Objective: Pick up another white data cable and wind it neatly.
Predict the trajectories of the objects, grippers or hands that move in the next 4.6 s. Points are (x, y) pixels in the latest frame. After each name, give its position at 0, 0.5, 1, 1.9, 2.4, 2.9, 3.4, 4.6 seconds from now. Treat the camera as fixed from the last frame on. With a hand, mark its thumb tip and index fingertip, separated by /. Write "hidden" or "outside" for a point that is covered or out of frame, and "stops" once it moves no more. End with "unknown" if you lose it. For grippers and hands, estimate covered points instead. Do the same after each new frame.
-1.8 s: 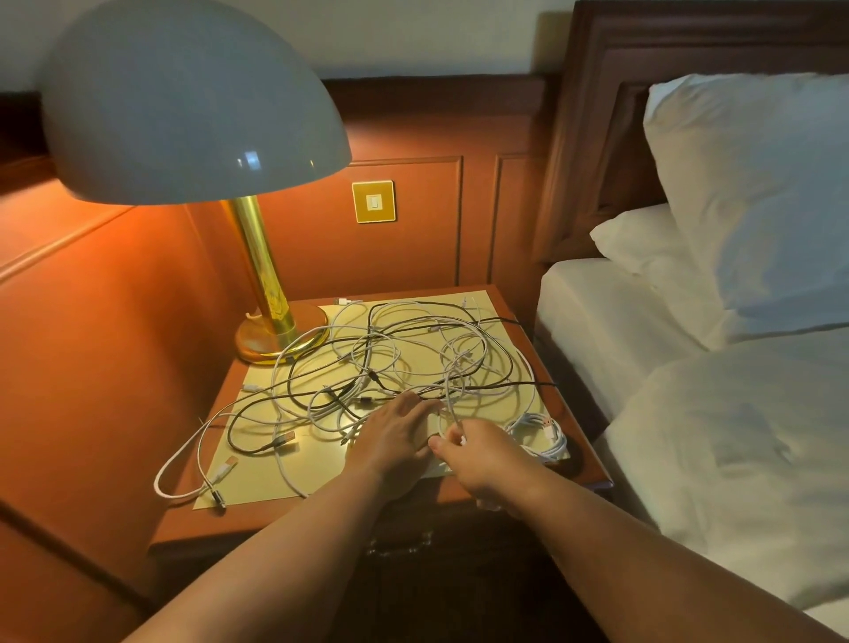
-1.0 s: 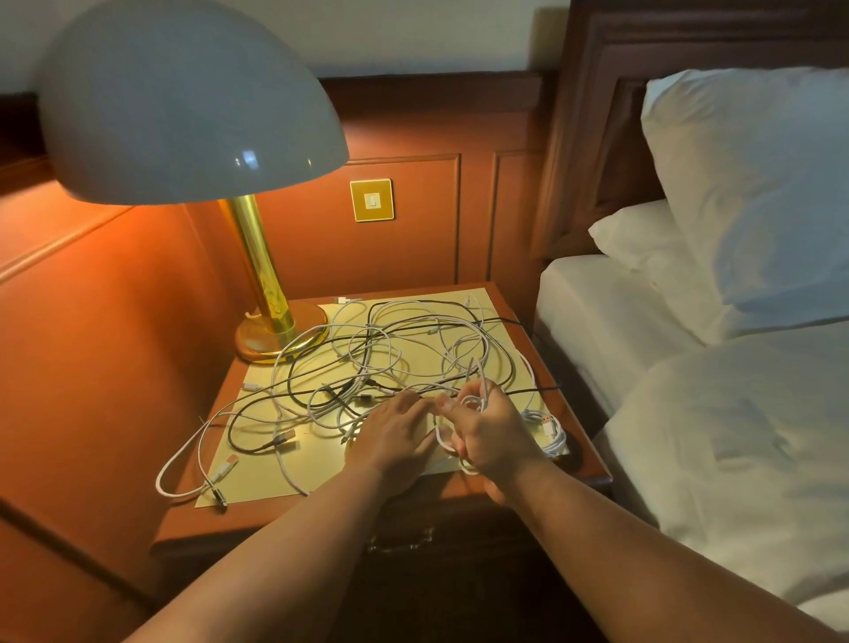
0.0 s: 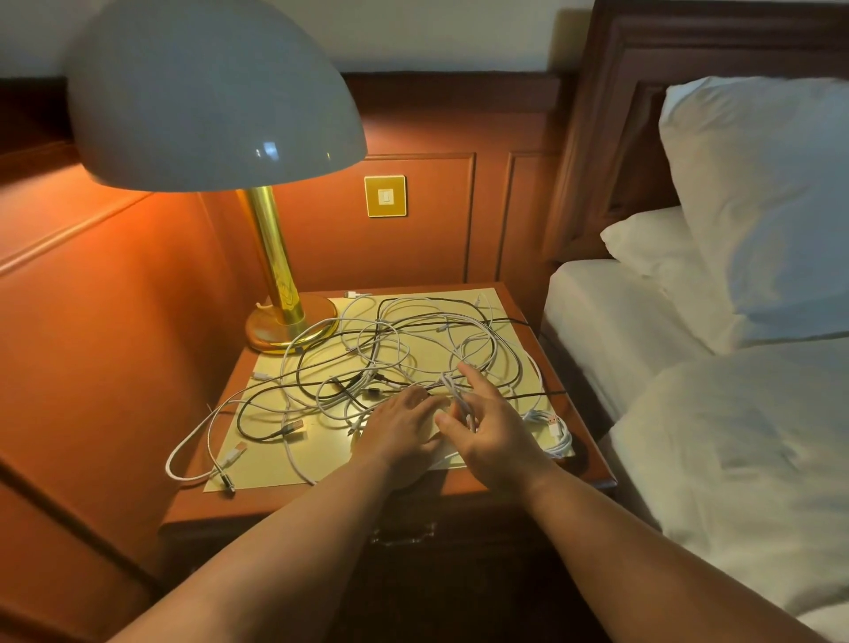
white data cable: (459, 398) (459, 426) (453, 426) (475, 443) (473, 424) (479, 428) (472, 461) (503, 523)
left hand: (451, 430)/(447, 392) (448, 427)/(442, 399) (441, 420)/(438, 395) (436, 404)/(426, 381) (437, 411)/(428, 381) (432, 401)/(427, 389) (441, 407)/(427, 383) (435, 366)/(449, 372)
right hand: (435, 411)/(431, 400) (442, 387)/(454, 393) (441, 450)/(447, 442) (452, 397)/(449, 416) (458, 415)/(440, 393) (469, 371)/(476, 382) (447, 419)/(457, 412) (459, 462)/(458, 467)

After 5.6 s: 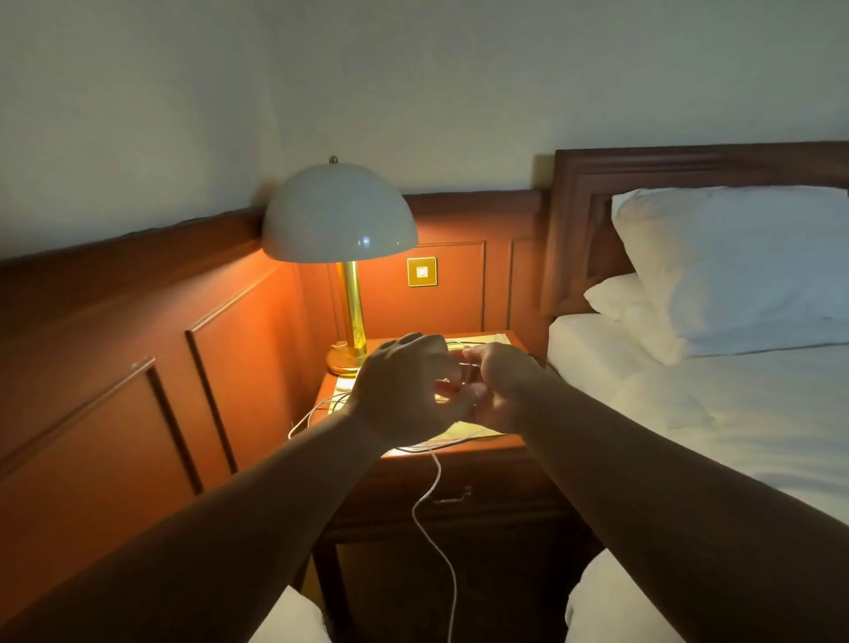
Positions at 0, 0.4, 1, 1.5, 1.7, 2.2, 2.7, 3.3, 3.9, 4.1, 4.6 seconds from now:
white data cable: (444, 424) (424, 429) (453, 407) (433, 444) (427, 441) (448, 405) (448, 450) (443, 457) (472, 386) (467, 415) (454, 421)
right hand: (462, 359)/(440, 362) (429, 367)/(419, 379) (443, 368)/(431, 380) (420, 424)/(423, 456) (427, 408)/(422, 422) (428, 409)/(416, 388) (434, 424)/(430, 467) (425, 421)/(416, 437) (458, 392)/(443, 396) (444, 432)/(450, 446) (446, 407)/(449, 418)

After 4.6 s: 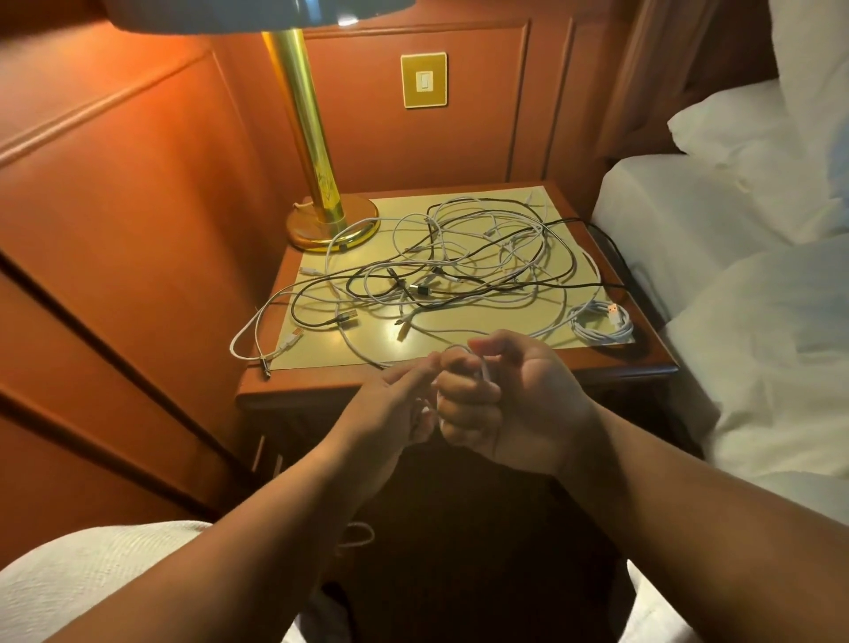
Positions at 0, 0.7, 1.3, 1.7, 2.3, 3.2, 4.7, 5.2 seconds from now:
white data cable: (475, 365) (474, 350) (443, 387) (453, 356) (449, 426) (460, 352) (420, 406) (421, 386)
left hand: (446, 347)/(475, 370) (451, 415)/(465, 425) (447, 353)/(443, 397) (455, 410)/(468, 441) (456, 409)/(443, 405) (452, 430)/(456, 436) (398, 330)/(395, 362) (384, 326)/(396, 365)
right hand: (461, 340)/(467, 369) (429, 379)/(448, 392) (462, 329)/(479, 361) (411, 379)/(426, 396) (416, 373)/(447, 436) (420, 382)/(432, 389) (431, 356)/(396, 387) (449, 348)/(429, 360)

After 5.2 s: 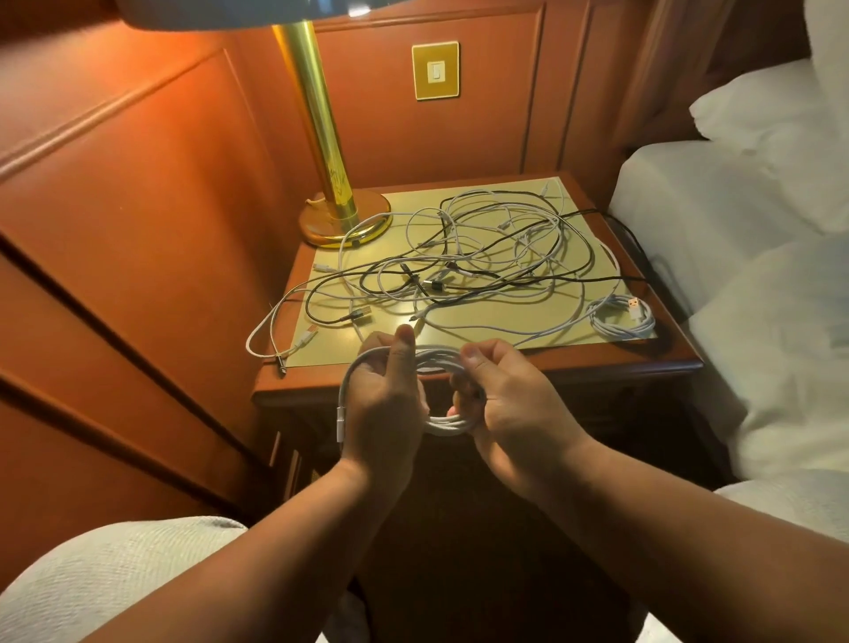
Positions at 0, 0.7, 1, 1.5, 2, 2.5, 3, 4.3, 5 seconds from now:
white data cable: (438, 384) (493, 387) (472, 395) (460, 387) (461, 381) (462, 376) (478, 363) (461, 369) (450, 381)
left hand: (400, 323)/(413, 363) (475, 387)/(463, 372) (468, 388)/(467, 367) (464, 393)/(481, 355) (466, 407)/(463, 331) (474, 373)/(444, 374) (434, 355)/(451, 380) (454, 364)/(443, 329) (434, 375)/(424, 311)
right hand: (466, 345)/(445, 358) (494, 335)/(494, 353) (474, 343)/(472, 362) (462, 344)/(465, 357) (471, 337)/(471, 350) (478, 333)/(480, 347) (490, 315)/(487, 332) (486, 330)/(470, 348) (467, 348)/(457, 370)

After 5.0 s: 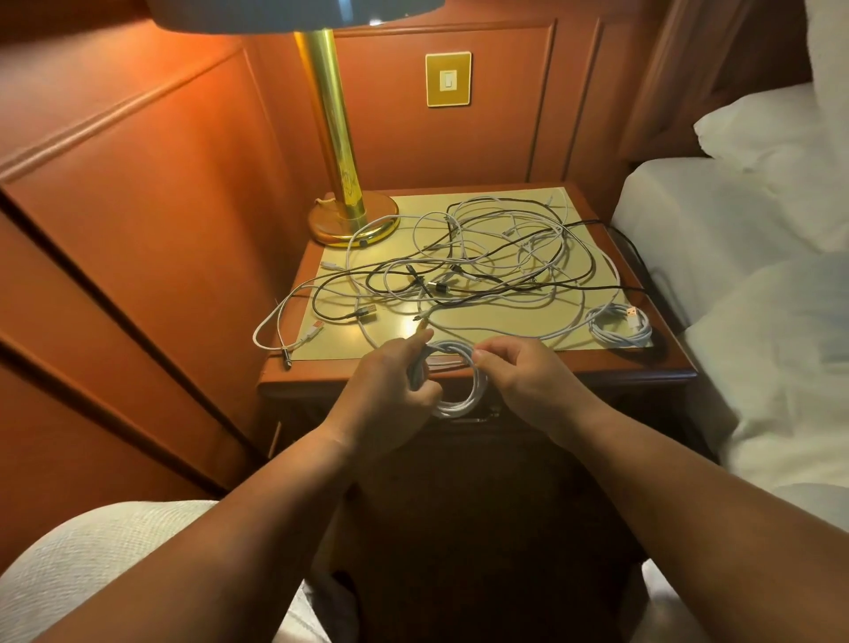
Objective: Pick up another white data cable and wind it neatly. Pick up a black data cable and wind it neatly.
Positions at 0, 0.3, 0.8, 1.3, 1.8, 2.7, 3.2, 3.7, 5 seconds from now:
white data cable: (451, 379) (458, 385) (464, 391) (449, 395) (450, 398) (379, 367) (336, 345) stops
left hand: (436, 372)/(429, 311) (436, 371)/(445, 311) (443, 385)/(463, 342) (434, 390)/(461, 359) (434, 376)/(450, 352) (358, 331)/(365, 310) (299, 341)/(289, 333) (291, 312)/(286, 323) (329, 276)/(328, 279)
right hand: (469, 347)/(459, 369) (459, 339)/(465, 375) (464, 353)/(446, 373) (455, 359)/(464, 385) (461, 374)/(492, 409) (384, 347)/(385, 342) (353, 329)/(353, 335) (346, 320)/(361, 315) (449, 317)/(436, 308)

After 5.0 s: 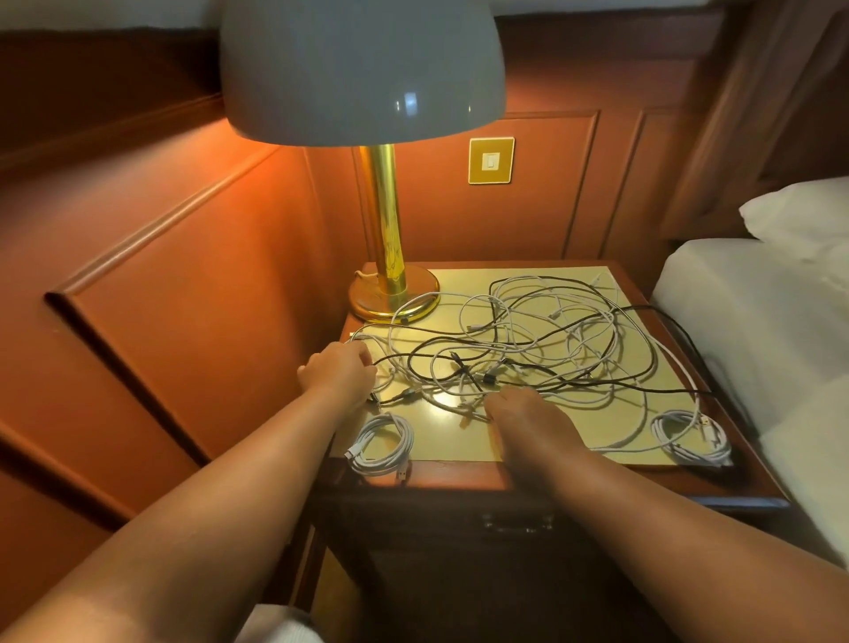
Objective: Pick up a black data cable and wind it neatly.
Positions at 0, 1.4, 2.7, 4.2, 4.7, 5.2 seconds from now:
black data cable: (444, 358) (471, 326) (569, 345) (568, 374) (578, 370) (582, 371)
left hand: (372, 362)/(371, 364) (450, 316)/(446, 313) (540, 340)/(538, 316) (505, 317)/(506, 329) stops
right hand: (501, 417)/(486, 405) (475, 335)/(486, 303) (572, 312)/(551, 308) (554, 323)/(556, 335) (577, 307)/(549, 311) (581, 309)/(572, 326)

